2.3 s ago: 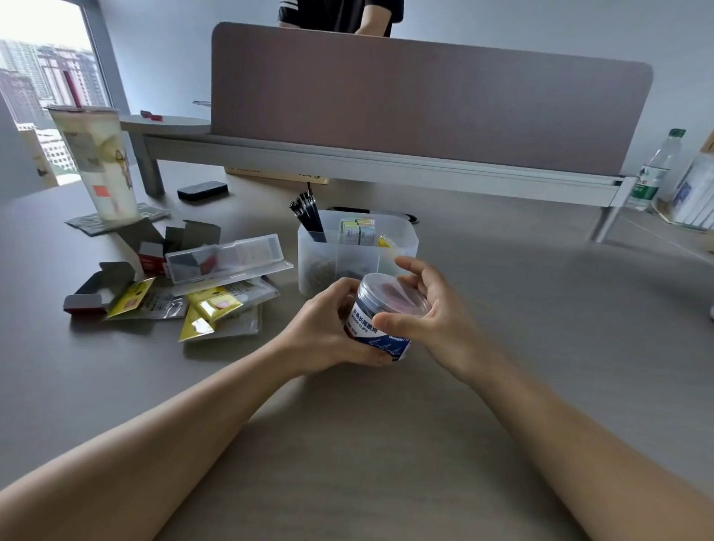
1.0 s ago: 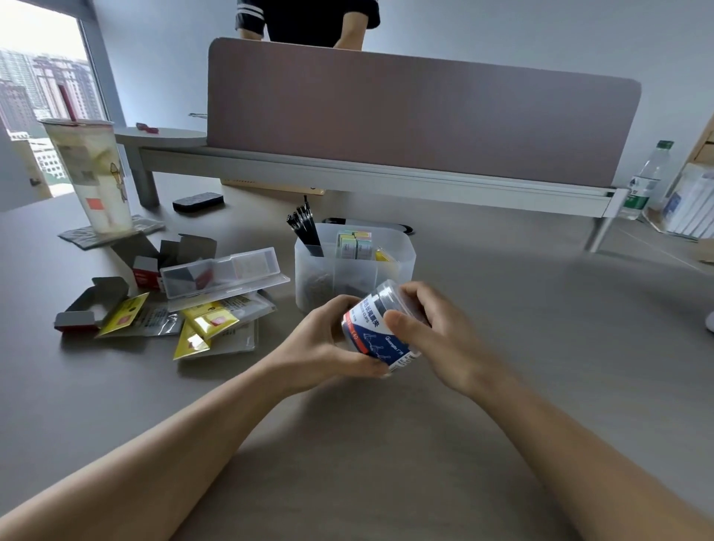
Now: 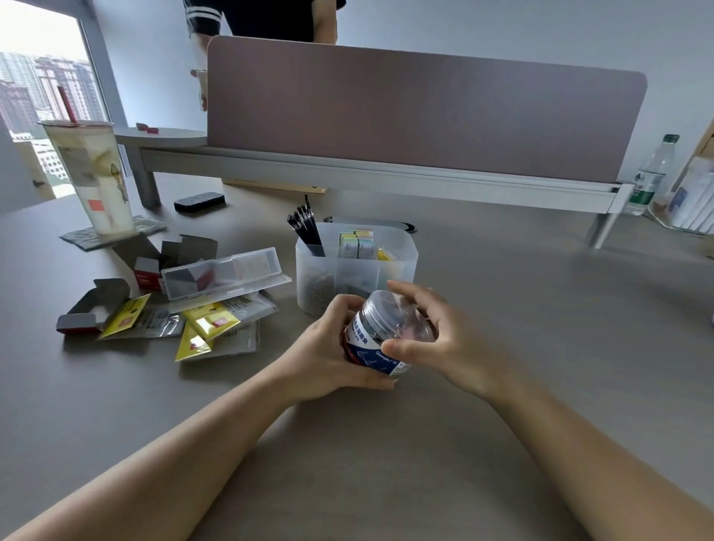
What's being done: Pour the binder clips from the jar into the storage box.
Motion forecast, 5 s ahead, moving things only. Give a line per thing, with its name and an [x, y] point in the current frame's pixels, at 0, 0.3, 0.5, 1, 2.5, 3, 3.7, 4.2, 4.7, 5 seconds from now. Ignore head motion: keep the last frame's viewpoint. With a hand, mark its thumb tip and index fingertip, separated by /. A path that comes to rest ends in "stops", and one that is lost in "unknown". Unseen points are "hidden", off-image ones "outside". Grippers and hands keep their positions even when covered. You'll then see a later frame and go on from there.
clear plastic jar with blue label: [378, 337] [376, 340] [372, 343] [373, 342] [391, 299] [424, 233] [384, 197] [382, 202] stops
clear round jar lid: [398, 317] [394, 320] [390, 322] [393, 320] [428, 352] stops
colored binder clips: hidden hidden hidden hidden [389, 288] [428, 225] [385, 194] [387, 201] stops
left hand: [393, 384]/[380, 308] [386, 387]/[372, 319] [382, 387]/[367, 318] [383, 386]/[370, 318] [394, 341]/[383, 276] [415, 217]/[425, 217] [381, 194]/[375, 173] [378, 206]/[379, 174] [379, 218]/[386, 175] [380, 222]/[386, 175]
right hand: [382, 345]/[382, 275] [378, 345]/[383, 263] [382, 353]/[376, 269] [369, 351]/[376, 274] [423, 283]/[405, 281] [453, 219]/[440, 226] [406, 194]/[396, 184] [395, 236]/[392, 196] [395, 240]/[399, 197] [394, 236]/[397, 198]

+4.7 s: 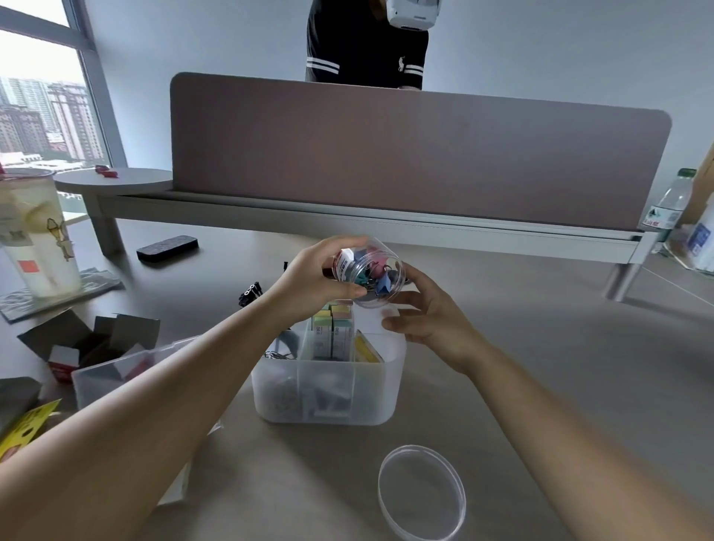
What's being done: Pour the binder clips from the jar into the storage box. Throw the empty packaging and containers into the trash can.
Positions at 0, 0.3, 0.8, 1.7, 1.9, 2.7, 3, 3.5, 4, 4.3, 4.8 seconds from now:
clear plastic jar with blue label: [367, 272] [366, 271] [369, 265] [369, 264] [367, 266] [352, 257] [380, 259] [354, 438] [143, 511] outside hidden
clear round jar lid: [422, 493] [422, 493] [422, 493] [422, 493] [422, 493] [422, 493] [422, 493] [422, 493] [346, 485] [200, 467] outside
colored binder clips: [374, 276] [373, 277] [375, 281] [374, 310] [373, 323] stops
left hand: [360, 290]/[368, 238] [361, 296]/[368, 237] [363, 297]/[357, 239] [363, 295]/[352, 231] [358, 295]/[350, 232] [352, 262]/[325, 232] [365, 238]/[355, 248] outside/[328, 444] outside outside unknown
right hand: [379, 319]/[386, 261] [378, 315]/[383, 264] [379, 311]/[393, 267] [379, 317]/[393, 271] [380, 317]/[393, 277] [371, 300]/[377, 273] [397, 296]/[410, 252] outside/[386, 441] outside outside/[120, 497] unknown

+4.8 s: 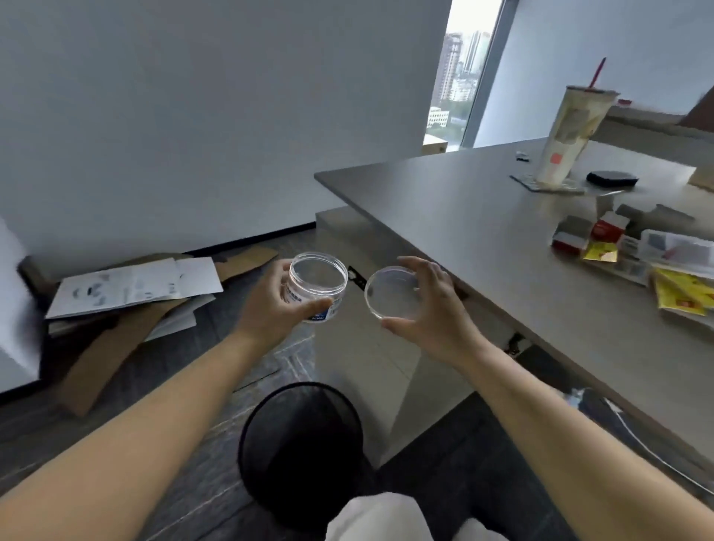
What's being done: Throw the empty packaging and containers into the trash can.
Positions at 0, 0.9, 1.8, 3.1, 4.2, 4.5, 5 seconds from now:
clear plastic jar with blue label: [315, 287] [290, 474] stops
clear round jar lid: [394, 294] [321, 469] stops
clear hinged plastic case: [679, 252] [679, 252] [679, 252] outside [647, 251] [626, 243] [570, 219]
pair of yellow and clear wrappers: [684, 292] [684, 292] [684, 292] [673, 290] [666, 304] [671, 304] [639, 275]
left hand: [339, 300]/[312, 259] [279, 401]/[269, 377] [405, 257]/[404, 217] [679, 236]/[655, 234] [590, 241]/[579, 244] [575, 252]/[566, 252] [523, 244]/[515, 240]
right hand: [377, 318]/[393, 256] [314, 403]/[321, 377] [473, 283]/[477, 244] outside [688, 319]/outside [706, 321]/outside [685, 290]/[695, 266]

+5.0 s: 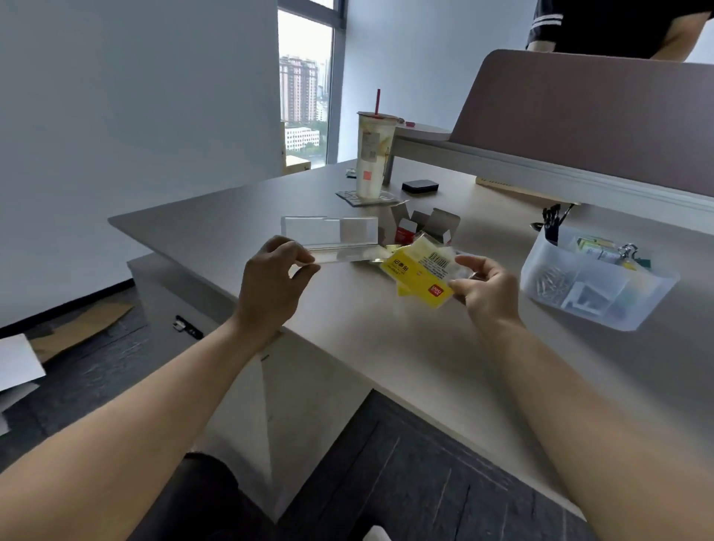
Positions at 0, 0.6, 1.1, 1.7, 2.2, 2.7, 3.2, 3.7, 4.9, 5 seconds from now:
clear hinged plastic case: [332, 240] [61, 375] [105, 481] [158, 534] outside stops
pair of yellow and clear wrappers: [425, 271] [199, 336] [220, 443] outside stops
shallow open red cardboard box: [370, 241] [370, 241] [370, 241] [370, 241] [370, 241] [370, 241] [370, 241] [358, 248] [64, 507] [89, 507]
flat red and white box: [458, 258] [458, 258] [458, 258] [458, 258] [458, 258] [458, 258] [458, 258] [459, 270] [165, 468] [169, 483]
left hand: [314, 266]/[307, 263] outside [39, 469]/[13, 495] [116, 520]/[103, 518] [81, 455]/[74, 430] [250, 305]/[245, 270] [387, 273]/[372, 235] [357, 261]/[343, 259] [69, 523]/[54, 504] [88, 529]/[73, 509]
right hand: [446, 280]/[449, 259] [193, 345]/[183, 320] [205, 441]/[190, 422] [177, 503]/[188, 474] [174, 429]/[179, 397] [346, 306]/[345, 278] [452, 274]/[464, 248] [450, 273]/[468, 254] [175, 481]/[178, 450] [176, 496]/[178, 462]

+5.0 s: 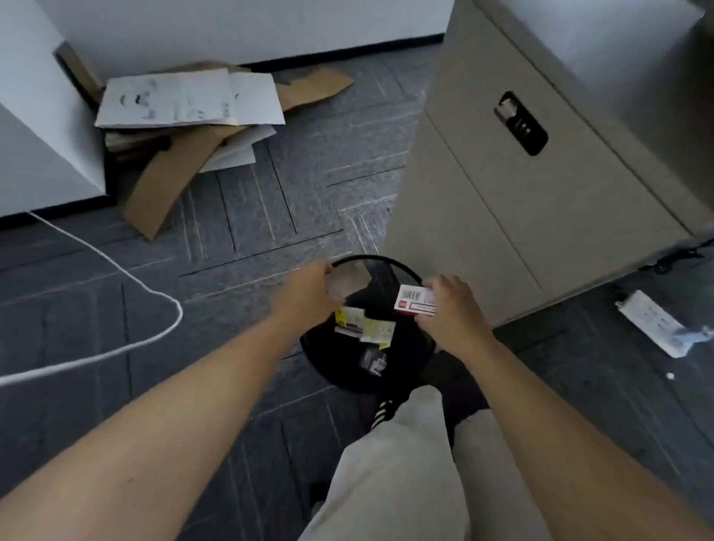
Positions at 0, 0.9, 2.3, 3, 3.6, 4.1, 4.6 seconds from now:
single yellow and clear wrapper: outside outside outside outside outside outside [415, 175]
shallow open red cardboard box: [347, 279] [340, 448] hidden hidden hidden hidden hidden
flat red and white box: [415, 299] [376, 402] stops
small red box with open flaps: outside outside outside outside outside outside [358, 65]
open red box with white label: outside outside outside outside outside outside [618, 144]
left hand: [342, 296]/[330, 269] [452, 170]/[445, 114] outside outside outside outside [428, 228]/[408, 115]
right hand: [418, 315]/[423, 281] [624, 232]/[624, 166] outside outside outside outside [652, 208]/outside

